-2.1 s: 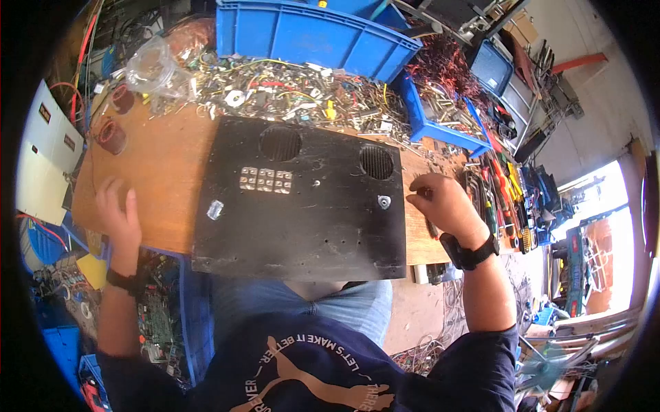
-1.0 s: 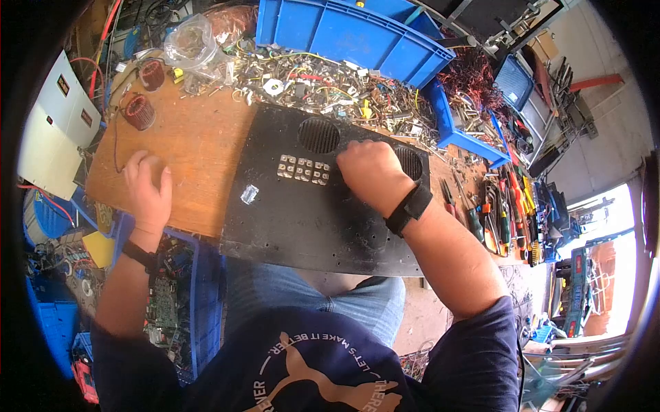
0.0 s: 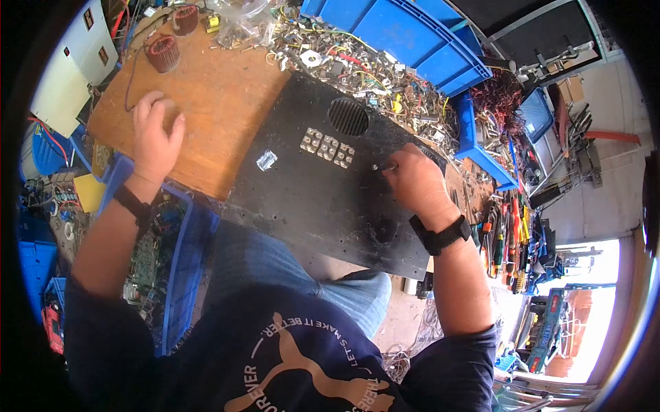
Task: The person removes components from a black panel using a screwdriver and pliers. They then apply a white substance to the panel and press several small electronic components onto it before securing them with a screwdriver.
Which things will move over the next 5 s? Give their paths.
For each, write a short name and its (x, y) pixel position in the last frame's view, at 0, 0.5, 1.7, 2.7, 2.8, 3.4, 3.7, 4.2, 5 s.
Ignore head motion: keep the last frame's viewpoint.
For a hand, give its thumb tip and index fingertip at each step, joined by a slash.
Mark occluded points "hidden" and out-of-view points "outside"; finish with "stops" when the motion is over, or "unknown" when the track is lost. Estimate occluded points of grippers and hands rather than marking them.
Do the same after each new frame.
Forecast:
right hand: (390, 172)/(394, 168) (389, 161)/(386, 161) (388, 172)/(377, 166) (398, 170)/(387, 168) (398, 167)/(387, 164) (393, 170)/(380, 163) (398, 172)/(387, 165) (392, 171)/(377, 163) (380, 164)/(387, 166)

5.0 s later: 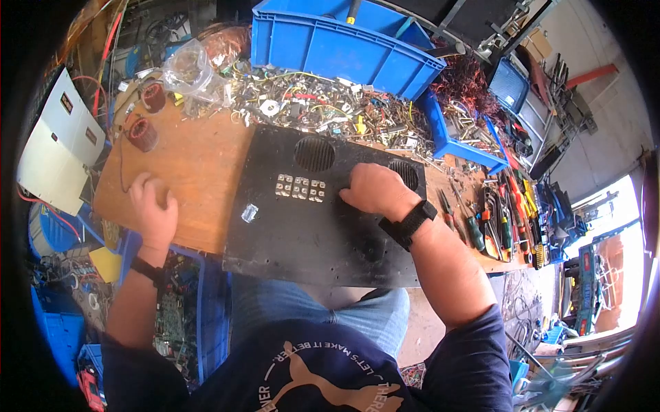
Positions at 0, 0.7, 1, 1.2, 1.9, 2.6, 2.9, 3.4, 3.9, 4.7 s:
small silver bolt: hidden hidden (349, 193) (349, 193) hidden hidden hidden hidden (397, 177) hidden
right hand: (350, 190)/(360, 189) (352, 189)/(350, 187) (358, 191)/(347, 191) (359, 184)/(353, 184) (354, 190)/(349, 180) (343, 198)/(342, 197) (352, 194)/(350, 194) (352, 194)/(352, 195) (404, 165)/(392, 171) (408, 111)/(409, 103)

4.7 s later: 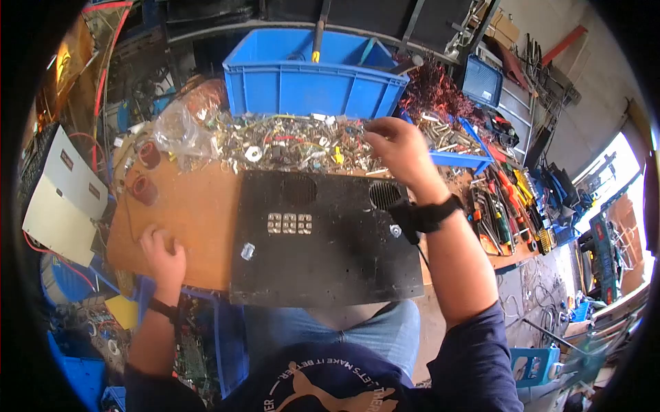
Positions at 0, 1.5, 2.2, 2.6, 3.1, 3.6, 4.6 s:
green-handled screwdriver: (462, 225) (462, 225) (462, 225) (462, 225) (457, 226) (465, 214) (289, 168)
right hand: (368, 138)/(370, 129) (442, 201)/(449, 197) (400, 184)/(407, 181) (452, 243)/(461, 240) (463, 239)/(470, 233) (473, 225)/(481, 221) (275, 160)/(293, 143)

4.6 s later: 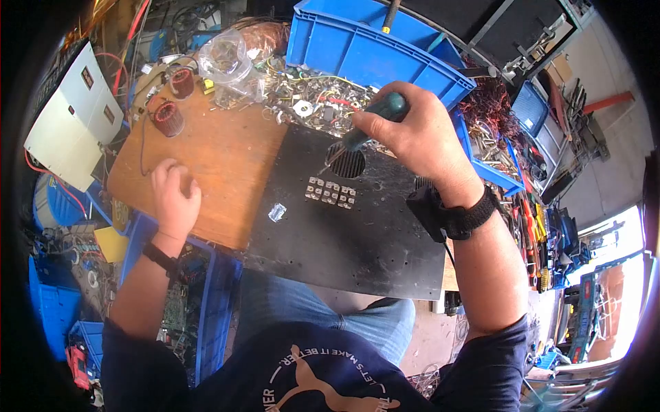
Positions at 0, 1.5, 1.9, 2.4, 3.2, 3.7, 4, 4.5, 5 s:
green-handled screwdriver: (359, 134) (338, 124) (343, 127) (335, 130) (338, 135) (346, 132) (335, 132) (334, 135) (339, 133)
left hand: (190, 183)/(183, 170) (227, 172)/(218, 161) (347, 154)/(347, 140) (344, 148)/(344, 135) (349, 149)/(341, 137) (356, 142)/(357, 123) (360, 136)/(342, 112) (354, 136)/(342, 105) (353, 144)/(345, 116)
right hand: (360, 121)/(378, 109) (324, 103)/(334, 94) (334, 74)/(335, 104) (325, 80)/(332, 107) (334, 105)/(379, 120) (358, 115)/(377, 118) (366, 120)/(367, 115) (358, 127)/(372, 116) (348, 128)/(361, 113)

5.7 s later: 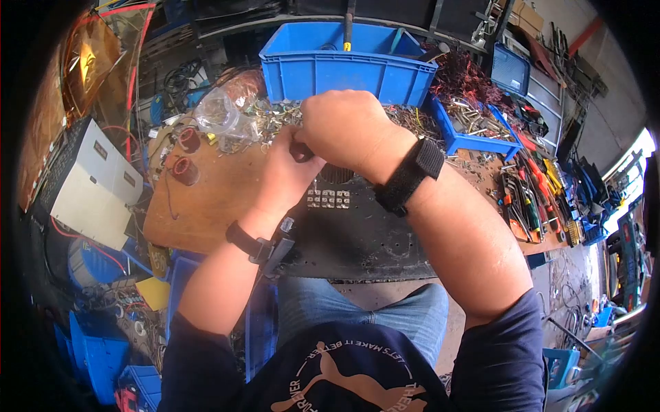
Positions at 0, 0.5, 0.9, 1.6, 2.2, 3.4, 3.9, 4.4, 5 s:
green-handled screwdriver: (302, 151) (309, 148) (306, 149) (310, 155) (309, 145) (316, 153) (312, 158) stops
left hand: (323, 151)/(312, 132) (319, 156)/(309, 133) (325, 150)/(313, 131) (323, 152)/(317, 133) (321, 156)/(309, 139) (322, 164)/(319, 146) (320, 168)/(318, 152) (317, 169)/(314, 155) (316, 169)/(313, 156)
right hand: (321, 143)/(322, 131) (319, 137)/(310, 128) (303, 144)/(313, 133) (316, 145)/(317, 132) (313, 139)/(319, 134) (319, 134)/(327, 126) (308, 142)/(323, 134) stops

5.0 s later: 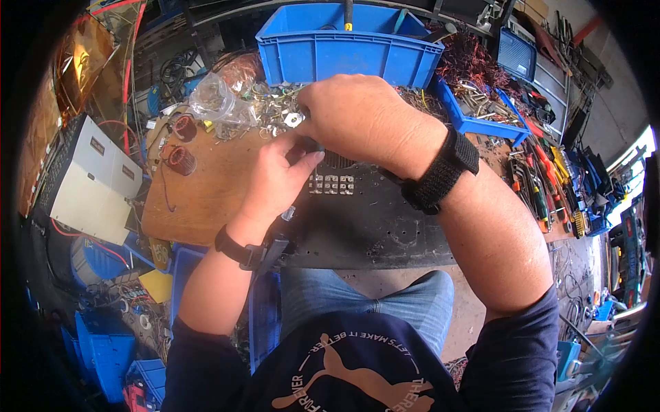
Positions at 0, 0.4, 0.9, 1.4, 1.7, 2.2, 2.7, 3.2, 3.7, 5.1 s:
right hand: (304, 126)/(321, 117) (300, 130)/(321, 120) (279, 99)/(284, 97) (285, 86)/(293, 94) (282, 89)/(288, 92) (271, 103)/(278, 111) (307, 132)/(324, 129) (310, 150)/(306, 136) (317, 143)/(313, 126) (311, 137)/(310, 124)

